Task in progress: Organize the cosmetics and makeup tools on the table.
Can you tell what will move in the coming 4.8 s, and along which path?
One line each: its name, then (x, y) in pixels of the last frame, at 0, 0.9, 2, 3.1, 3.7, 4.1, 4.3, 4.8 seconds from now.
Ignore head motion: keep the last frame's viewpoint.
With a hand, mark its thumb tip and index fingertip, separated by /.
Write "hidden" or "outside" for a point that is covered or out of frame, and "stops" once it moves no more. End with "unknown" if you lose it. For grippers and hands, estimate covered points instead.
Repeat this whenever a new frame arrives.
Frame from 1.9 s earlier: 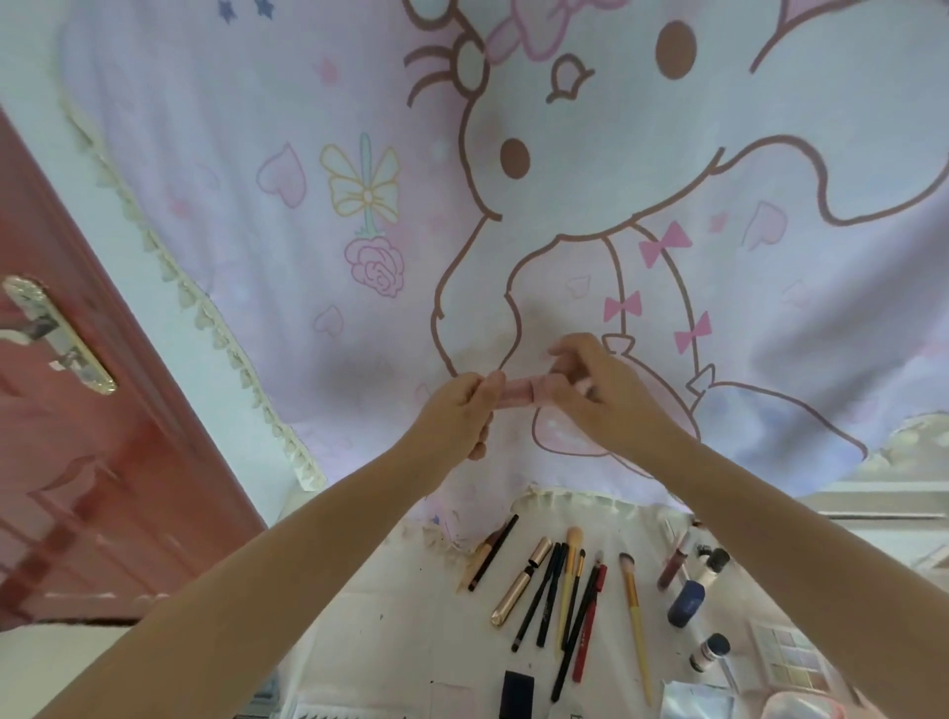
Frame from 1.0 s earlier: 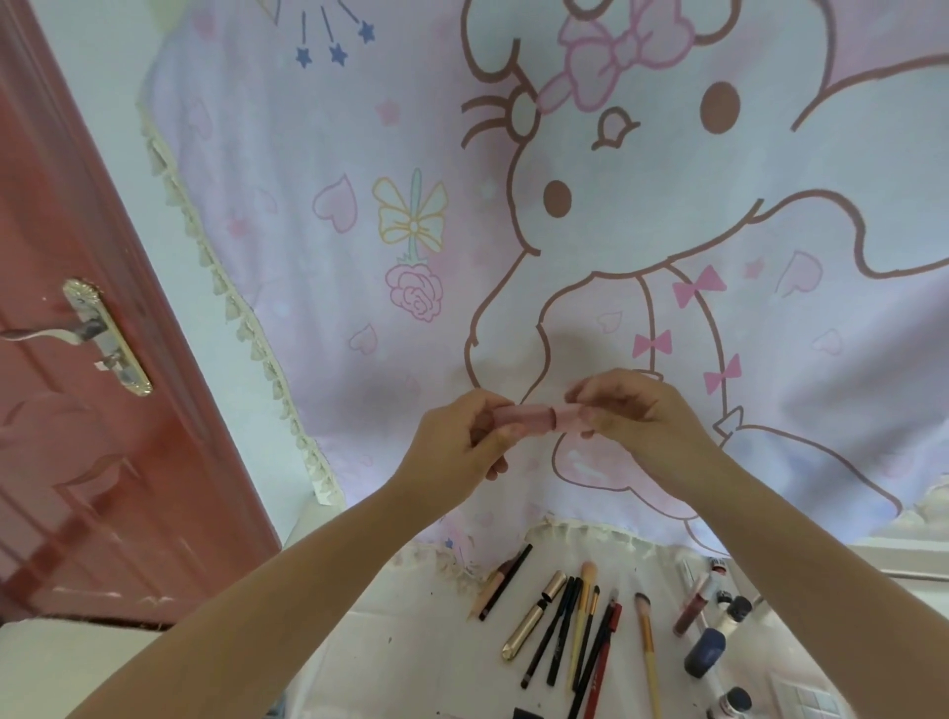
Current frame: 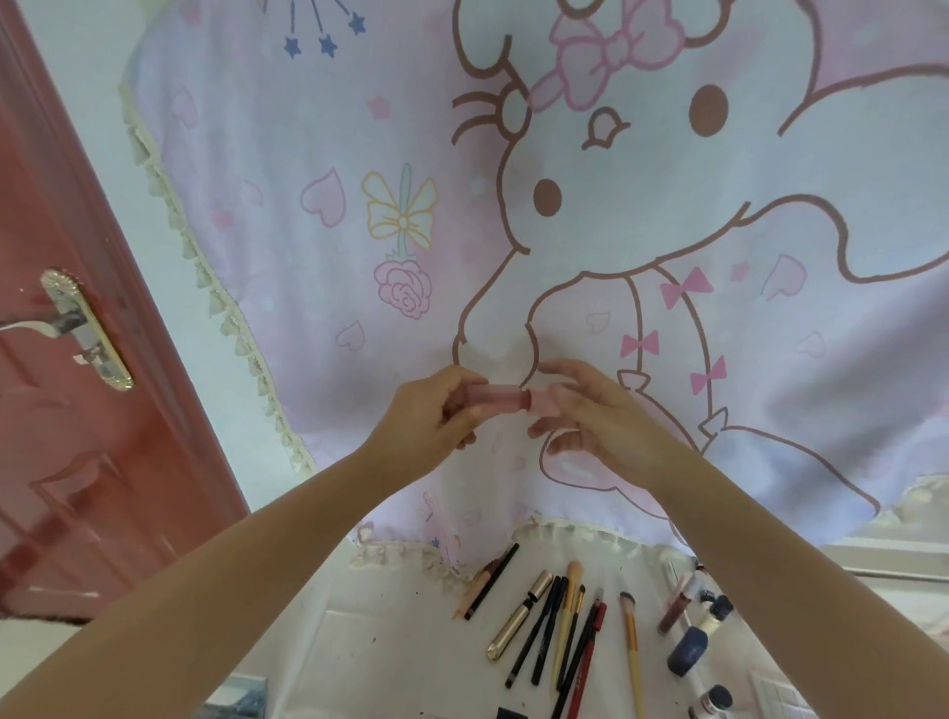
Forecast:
pink lip gloss tube: (513, 399) (508, 554) (509, 604) (509, 607) stops
black eyeliner pencil: (492, 581) (492, 581) (492, 581) (492, 581) (498, 595) (512, 555) (510, 506) (537, 482)
left hand: (485, 400)/(486, 384) (496, 561)/(477, 582) (497, 610)/(482, 620) (505, 614)/(487, 623) (456, 605)/(451, 601) (475, 567)/(486, 560) (465, 504)/(472, 500) (499, 483)/(503, 483)
right hand: (537, 393)/(528, 379) (529, 551)/(519, 542) (525, 585)/(500, 587) (528, 589)/(506, 586) (526, 558)/(507, 554) (541, 534)/(530, 535) (546, 512)/(546, 512) (577, 474)/(555, 472)

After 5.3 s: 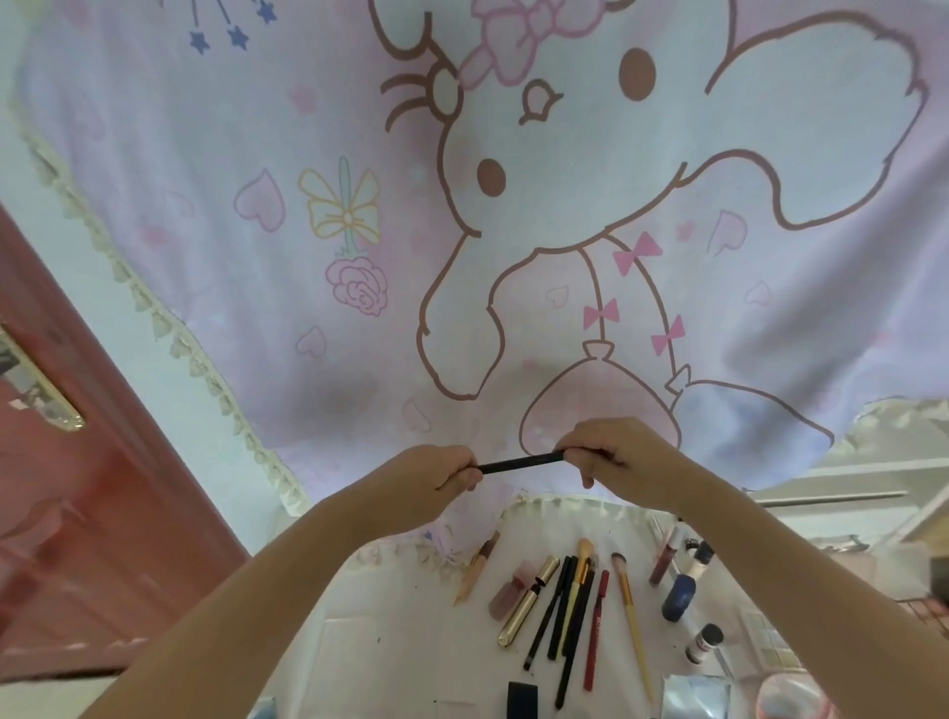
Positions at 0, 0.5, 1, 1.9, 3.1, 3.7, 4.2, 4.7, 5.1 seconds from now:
black eyeliner pencil: (520, 463) (462, 448) (472, 457) (491, 544) (499, 593) stops
peach makeup tube with brown cap: (476, 568) (476, 568) (476, 568) (476, 568) (476, 565) (483, 536) (482, 489) (476, 446) (476, 432)
left hand: (487, 464)/(477, 487) (434, 453)/(433, 481) (439, 462)/(438, 490) (453, 561)/(454, 568) (463, 585)/(451, 583) (455, 549)/(455, 565) (453, 503)/(443, 535) (454, 457)/(437, 494) (452, 437)/(442, 449)
right hand: (554, 448)/(539, 451) (598, 411)/(579, 411) (562, 430)/(542, 429) (518, 519)/(504, 525) (496, 543)/(474, 534) (505, 515)/(501, 519) (500, 448)/(514, 488) (491, 404)/(508, 439) (498, 402)/(496, 422)

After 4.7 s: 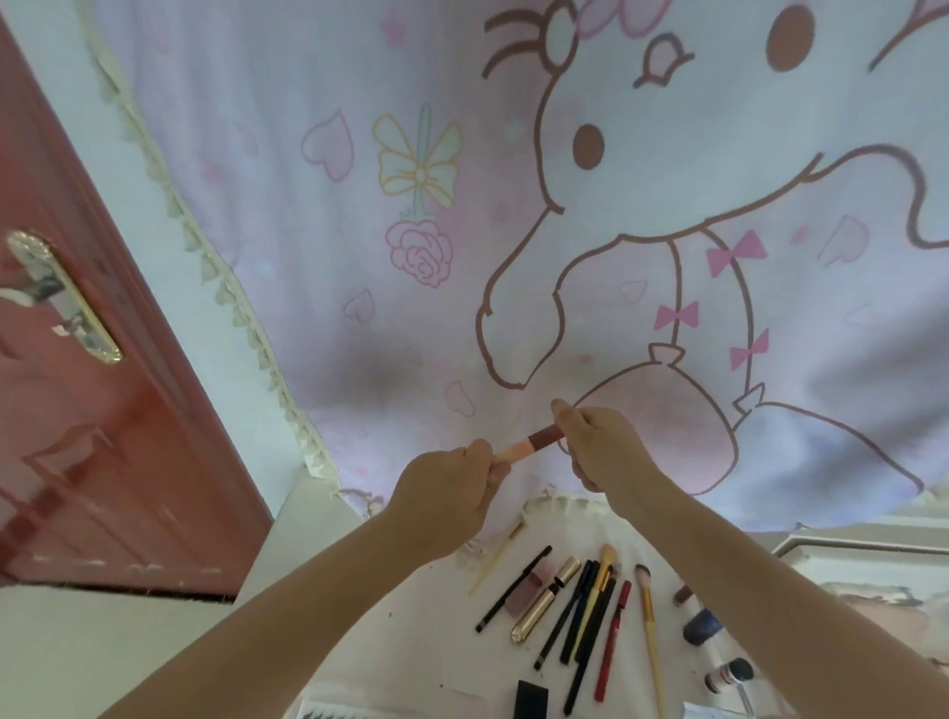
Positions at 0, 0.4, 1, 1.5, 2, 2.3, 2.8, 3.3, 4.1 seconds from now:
peach makeup tube with brown cap: (529, 443) (535, 431) (547, 431) (536, 442) (517, 503) (515, 547) (509, 560) stops
thin beige makeup brush: (497, 556) (497, 556) (497, 556) (497, 556) (497, 556) (497, 556) (497, 556) (495, 560) (592, 586)
left hand: (502, 451)/(479, 487) (506, 431)/(492, 442) (509, 422)/(483, 443) (500, 435)/(471, 465) (492, 504)/(480, 503) (491, 559)/(475, 558) (492, 641)/(478, 616) (476, 668)/(464, 636) (488, 672)/(487, 637)
right hand: (549, 399)/(566, 442) (562, 400)/(558, 422) (570, 407)/(571, 430) (579, 443)/(564, 404) (552, 489)/(546, 485) (537, 524)/(528, 536) (524, 540)/(515, 545) (513, 528)/(499, 526) (601, 541)/(587, 541)

